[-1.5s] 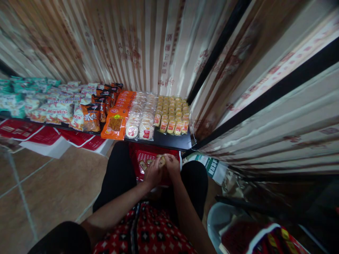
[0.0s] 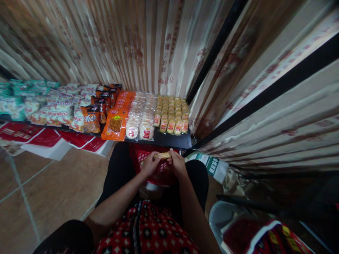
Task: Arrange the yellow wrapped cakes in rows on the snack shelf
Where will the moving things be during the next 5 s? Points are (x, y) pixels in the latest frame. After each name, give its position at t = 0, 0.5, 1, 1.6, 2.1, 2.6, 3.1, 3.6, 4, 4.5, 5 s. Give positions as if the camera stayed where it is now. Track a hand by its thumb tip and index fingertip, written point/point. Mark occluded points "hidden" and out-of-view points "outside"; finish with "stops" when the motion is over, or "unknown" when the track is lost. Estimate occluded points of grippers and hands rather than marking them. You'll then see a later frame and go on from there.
yellow wrapped cake: (165, 155) (163, 152) (165, 146) (163, 132) (160, 126) (158, 124) stops
left hand: (159, 156)/(160, 155) (159, 150)/(161, 154) (158, 150)/(160, 151) (158, 143)/(161, 139) (158, 138)/(159, 132) (158, 137)/(158, 131) (159, 135)/(158, 129) (159, 132)/(158, 127) (162, 132)/(161, 127) (164, 130)/(163, 126) (165, 130)/(165, 126)
right hand: (170, 148)/(167, 154) (170, 150)/(169, 148) (164, 149)/(166, 145) (164, 133)/(167, 131) (161, 129)/(163, 126) (160, 127)/(162, 125) (160, 127)/(161, 125) (160, 127)/(160, 126) (162, 133)/(159, 128) stops

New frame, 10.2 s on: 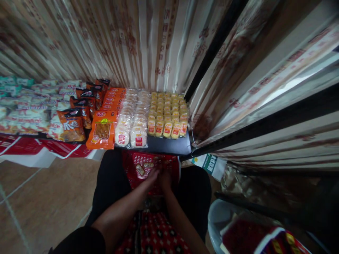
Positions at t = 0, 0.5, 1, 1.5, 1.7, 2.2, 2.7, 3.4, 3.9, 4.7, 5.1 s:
yellow wrapped cake: hidden hidden (159, 170) (160, 171) (159, 169) (155, 165) (159, 164) (166, 162) (169, 156) (174, 149) (180, 143)
left hand: (158, 170)/(160, 168) (154, 175)/(158, 169) (155, 174)/(159, 169) (162, 174)/(162, 171) (160, 173)/(161, 169) (154, 164)/(154, 158) (157, 160)/(158, 155) (163, 157)/(161, 156) (166, 159)/(167, 156) (169, 150)/(169, 146) (175, 145)/(177, 142)

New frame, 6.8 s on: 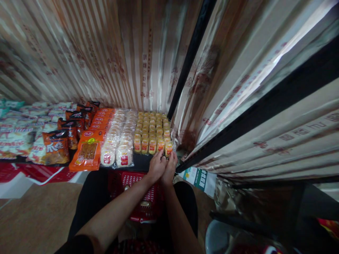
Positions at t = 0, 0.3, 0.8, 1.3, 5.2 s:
left hand: (164, 157)/(165, 150) (164, 158)/(165, 151) (163, 157)/(164, 151) (161, 157)/(164, 152) (138, 188)/(138, 187)

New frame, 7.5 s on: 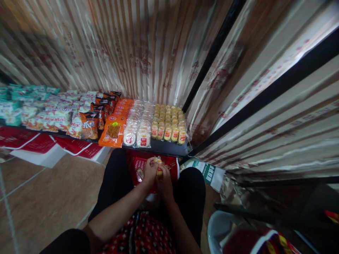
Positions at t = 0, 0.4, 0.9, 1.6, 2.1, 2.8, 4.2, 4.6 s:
yellow wrapped cake: (158, 167) (159, 166) (165, 160) (172, 147) (175, 141) (176, 138) stops
left hand: (157, 162)/(156, 159) (157, 162)/(155, 157) (162, 158)/(162, 155) (167, 151)/(169, 146) (170, 146)/(171, 140) (172, 144)/(173, 137) (170, 145)/(174, 138) (171, 147)/(174, 138)
right hand: (157, 173)/(158, 166) (158, 173)/(159, 166) (165, 165)/(166, 160) (172, 153)/(174, 148) (175, 146)/(177, 142) (176, 146)/(179, 141) (180, 146)/(181, 138) (180, 146)/(181, 139)

